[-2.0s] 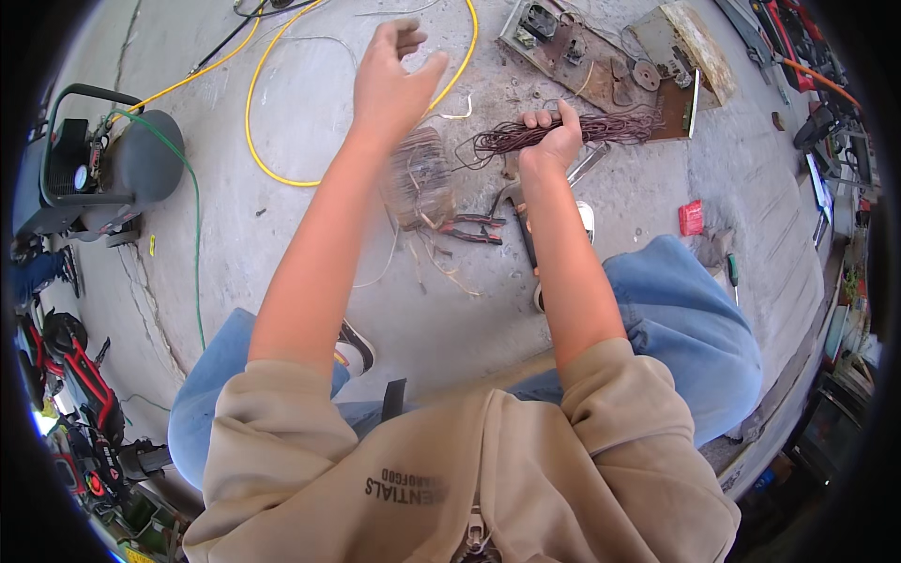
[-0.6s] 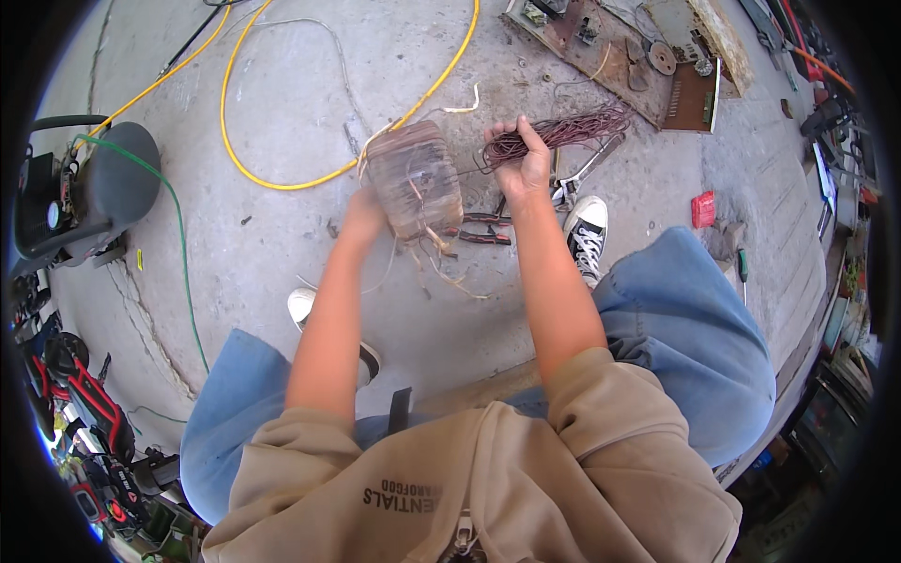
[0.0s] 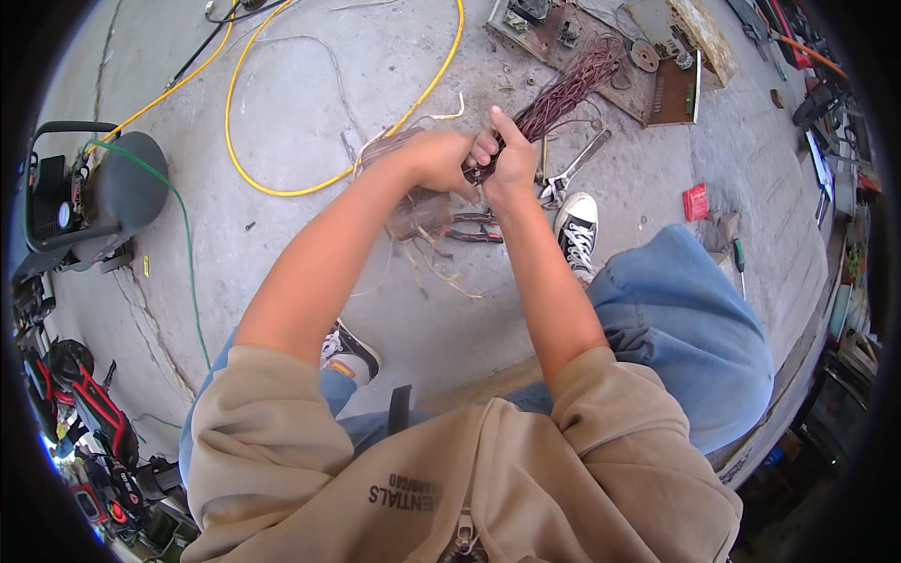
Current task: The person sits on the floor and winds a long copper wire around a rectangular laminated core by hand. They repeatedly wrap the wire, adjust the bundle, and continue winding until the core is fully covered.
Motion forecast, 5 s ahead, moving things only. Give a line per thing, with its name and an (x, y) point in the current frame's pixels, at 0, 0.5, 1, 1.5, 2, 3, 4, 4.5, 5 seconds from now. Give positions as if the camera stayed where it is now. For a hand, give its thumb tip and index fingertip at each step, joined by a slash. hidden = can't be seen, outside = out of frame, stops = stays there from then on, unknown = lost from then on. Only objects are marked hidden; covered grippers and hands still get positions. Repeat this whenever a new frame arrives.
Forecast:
bundle of dark copper wire: (546, 110) (541, 115) (509, 163) (459, 165) (384, 188) (275, 123) (522, 147) (481, 159) (420, 188)
left hand: (471, 200)/(469, 163) (458, 179)/(460, 157) (353, 189)/(349, 181) (362, 191)/(375, 192) (331, 188)/(354, 183) (291, 82)/(302, 61) (354, 190)/(353, 187) (354, 184)/(369, 187) (310, 192)/(326, 197)
right hand: (495, 111)/(500, 132) (525, 106)/(518, 117) (513, 142)/(516, 147) (479, 142)/(473, 152) (450, 169)/(448, 174) (385, 189)/(392, 97) (509, 122)/(500, 139) (512, 127)/(502, 135) (462, 146)/(457, 157)

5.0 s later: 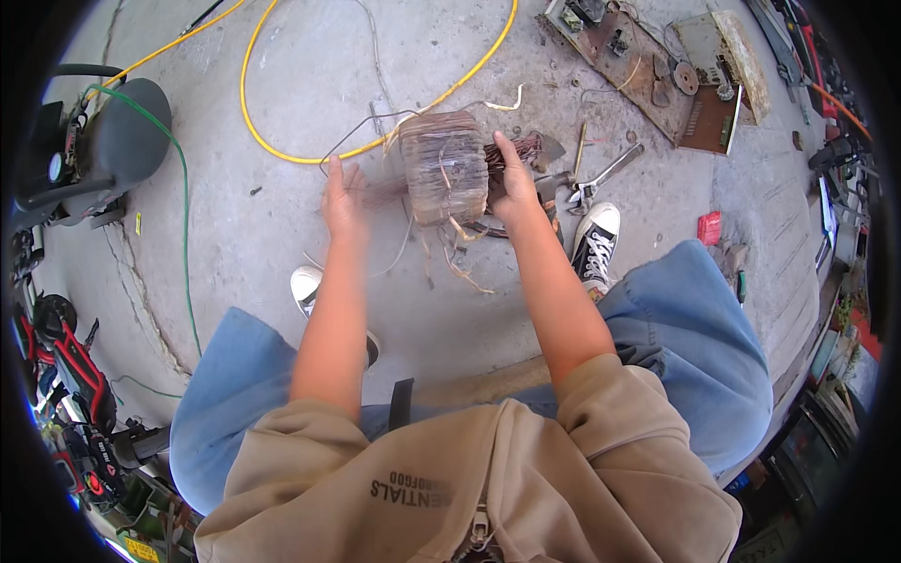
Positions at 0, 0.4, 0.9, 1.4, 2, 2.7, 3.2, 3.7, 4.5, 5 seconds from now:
bundle of dark copper wire: (450, 172) (408, 175) (322, 178) (584, 89) (517, 150) (458, 166) (439, 166) (447, 165) (442, 170) (265, 99)
left hand: (333, 158)/(347, 165) (355, 157)/(372, 152) (260, 167)/(264, 164) (666, 30)/outside (404, 172)/(412, 171) (324, 144)/(341, 159) (369, 150)/(387, 148) (372, 158)/(393, 151) (366, 162)/(380, 161) (312, 61)/(301, 53)
right hand: (502, 136)/(493, 145) (498, 147)/(486, 160) (487, 121)/(500, 89) (505, 103)/(523, 110) (519, 129)/(514, 137) (516, 147)/(506, 147) (506, 152)/(500, 153) (518, 125)/(506, 131) (527, 120)/(515, 136) (492, 120)/(502, 56)

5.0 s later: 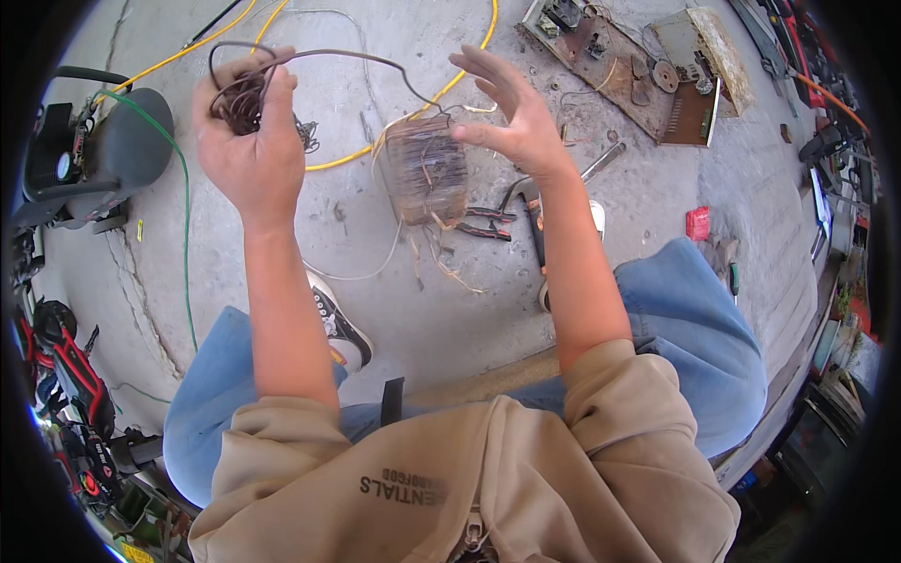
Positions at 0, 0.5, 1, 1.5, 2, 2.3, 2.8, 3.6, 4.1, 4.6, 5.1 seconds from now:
bundle of dark copper wire: (258, 104) (596, 132) (493, 164) (481, 166) (401, 184) (389, 173) (388, 178) (376, 186) (376, 220) (360, 215) (351, 223)
wire-wound laminated transformer core: (428, 170) (428, 170) (428, 170) (428, 170) (428, 170) (428, 170) (428, 170) (426, 186) (400, 220) (386, 227) (383, 212)
left hand: (297, 71)/(287, 64) (521, 55)/(490, 15) (390, 187)/(395, 178) (371, 171)/(383, 163) (334, 176)/(344, 176) (366, 154)/(379, 149) (356, 165)/(369, 159) (341, 172)/(355, 174) (332, 212)/(346, 210) (316, 202)/(323, 203) (310, 222)/(319, 221)
right hand: (462, 118)/(471, 61) (566, 108)/(561, 114) (497, 138)/(490, 143) (492, 144)/(479, 151) (494, 155)/(486, 163) (479, 159)/(473, 169) (469, 131)/(476, 133) (405, 166)/(422, 133) (371, 233)/(395, 178) (366, 232)/(390, 189) (352, 197)/(373, 165)

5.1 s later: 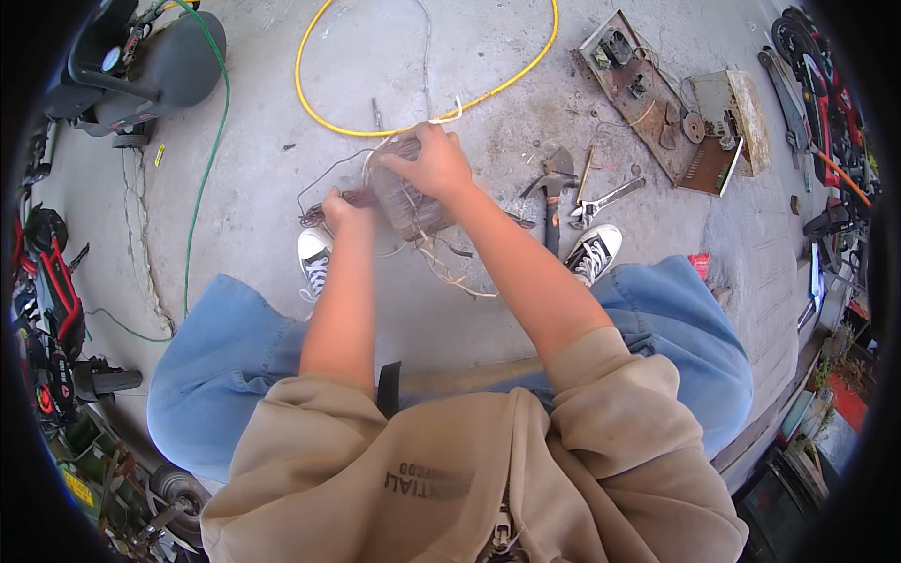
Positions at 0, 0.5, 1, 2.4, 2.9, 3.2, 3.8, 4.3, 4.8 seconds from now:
bundle of dark copper wire: (373, 196) (372, 194) (337, 180) (553, 184) (492, 172) (480, 175) (456, 184) (374, 201) (250, 144)
wire-wound laminated transformer core: (412, 187) (428, 174) (427, 189) (421, 178) (415, 193) (414, 192) (417, 191) (420, 184) (410, 187)
left hand: (333, 186)/(342, 187) (332, 183)/(347, 180) (314, 149)/(320, 157) (396, 156)/(393, 168) (384, 201)/(396, 198) (378, 194)/(393, 198) (353, 198)/(382, 200) (342, 191)/(361, 189) (276, 131)/(272, 109)
right hand: (389, 166)/(413, 141) (400, 141)/(421, 128) (414, 163)/(442, 144) (541, 161)/(536, 169) (474, 155)/(464, 162) (517, 144)/(509, 149) (489, 152)/(478, 159) (450, 157)/(448, 161) (371, 179)/(377, 114)

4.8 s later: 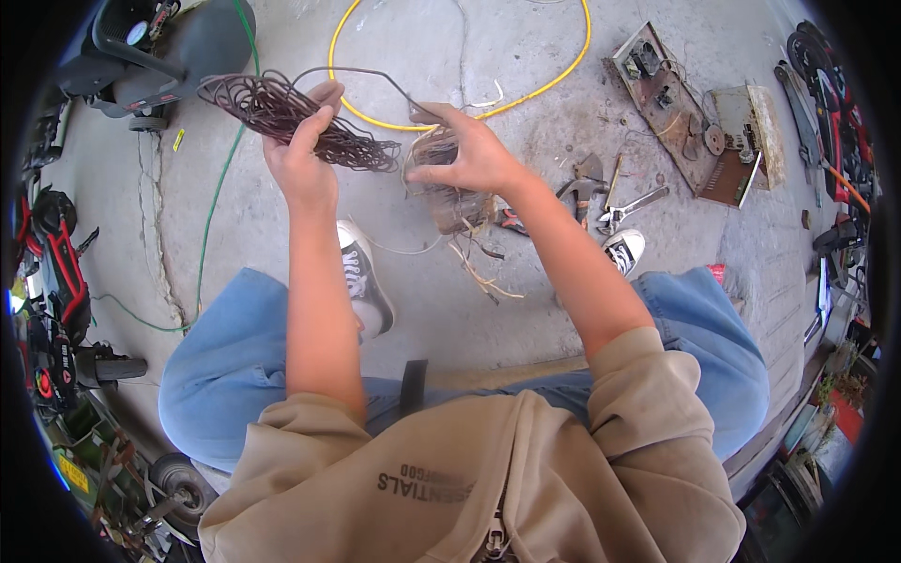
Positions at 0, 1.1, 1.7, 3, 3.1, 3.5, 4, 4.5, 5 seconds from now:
bundle of dark copper wire: (298, 121) (523, 160) (494, 167) (421, 197) (420, 198) (357, 194) (552, 106) (649, 144) (610, 178)
wire-wound laminated transformer core: (453, 183) (451, 183) (451, 183) (461, 189) (459, 192) (453, 205) (449, 220) (480, 223) (471, 195)
left hand: (329, 110)/(325, 88) (410, 181)/(424, 185) (373, 183)/(405, 198) (415, 179)/(423, 177) (410, 180)/(417, 178) (319, 164)/(316, 167) (601, 115)/(594, 86) (691, 178)/(673, 123) (496, 166)/(485, 169)
right hand: (420, 170)/(428, 106) (520, 145)/(514, 144) (556, 134)/(554, 137) (458, 183)/(485, 136) (447, 201)/(472, 141) (446, 227)/(467, 157) (459, 245)/(465, 180) (545, 167)/(559, 140) (594, 154)/(591, 157)

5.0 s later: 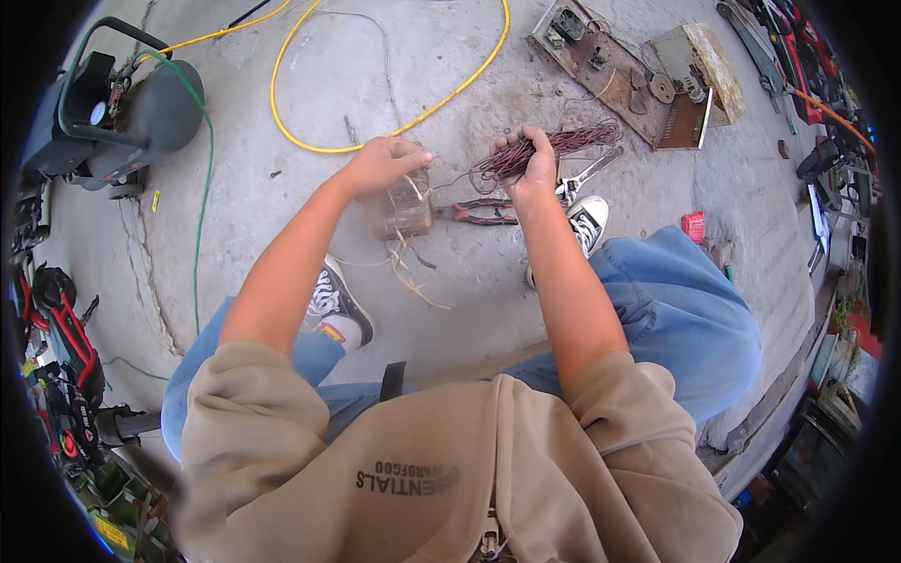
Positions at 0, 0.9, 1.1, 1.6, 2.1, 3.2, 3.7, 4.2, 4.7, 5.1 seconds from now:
bundle of dark copper wire: (546, 148) (446, 202) (448, 206) (441, 200) (411, 144) (468, 91) (409, 69) (392, 86) (401, 69) (395, 67)
wire-wound laminated transformer core: (400, 197) (409, 254) (406, 255) (406, 253) (378, 201) stops
pliers with red and black handles: (476, 213) (476, 213) (476, 213) (476, 213) (476, 213) (476, 213) (476, 213) (466, 212) (467, 192) (444, 171)
left hand: (429, 165)/(421, 170) (398, 262)/(368, 260) (379, 259)/(363, 259) (391, 222)/(395, 232) (355, 201)/(354, 196) (349, 206)/(347, 207) (433, 176)/(411, 136) (403, 114)/(411, 117) (418, 111)/(414, 110) (415, 100)/(413, 106)
right hand: (525, 128)/(522, 132) (429, 222)/(439, 230) (428, 221)/(439, 230) (423, 223)/(430, 224) (402, 184)/(413, 181) (426, 111)/(431, 119) (404, 103)/(405, 115) (486, 226)/(480, 204) (470, 208)/(460, 207) (461, 190)/(454, 171)

